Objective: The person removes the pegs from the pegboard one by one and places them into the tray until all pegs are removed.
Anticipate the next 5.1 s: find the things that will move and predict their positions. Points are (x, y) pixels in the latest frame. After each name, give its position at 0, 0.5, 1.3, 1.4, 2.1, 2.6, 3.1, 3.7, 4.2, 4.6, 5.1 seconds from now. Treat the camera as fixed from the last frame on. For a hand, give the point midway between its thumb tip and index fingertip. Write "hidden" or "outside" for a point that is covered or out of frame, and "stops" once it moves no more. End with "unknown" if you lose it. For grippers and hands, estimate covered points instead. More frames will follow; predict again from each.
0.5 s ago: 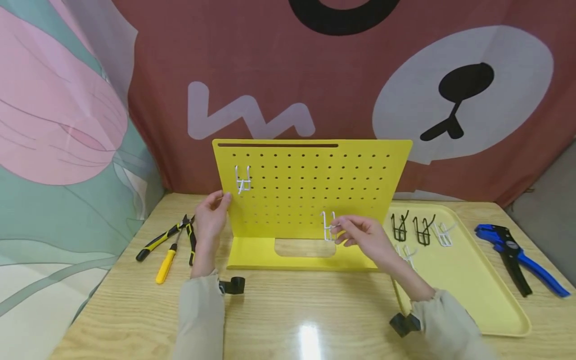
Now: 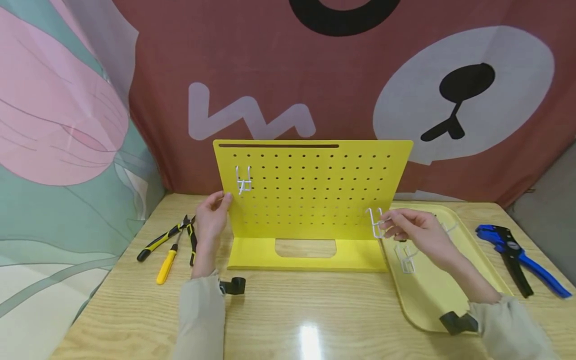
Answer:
white wire peg hook: (376, 224) (422, 237) (428, 262) stops
white wire peg hook: (244, 181) (244, 181) (244, 181) (244, 181) (244, 181) (244, 181) (244, 181) (244, 181) (244, 180) (244, 180) (255, 187)
right hand: (388, 218) (433, 231) (439, 255) (438, 255) (419, 228) (332, 245) (264, 209) (242, 191) (238, 190) (237, 192) (256, 195)

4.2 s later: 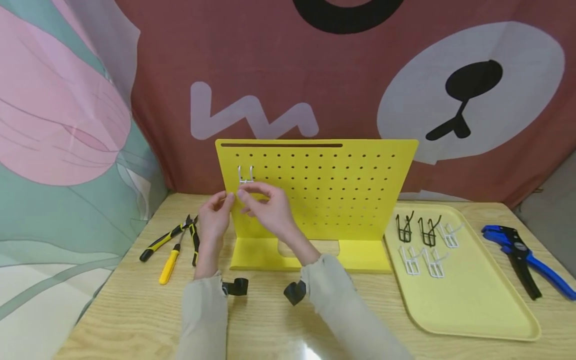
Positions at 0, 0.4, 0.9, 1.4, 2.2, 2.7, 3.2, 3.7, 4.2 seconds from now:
white wire peg hook: (247, 180) (246, 180) (258, 188) (268, 215) (320, 223) (381, 220) (432, 231) (467, 251) (463, 268)
right hand: (240, 190) (240, 192) (259, 195) (276, 209) (329, 219) (392, 219) (447, 230) (483, 245) (475, 260)

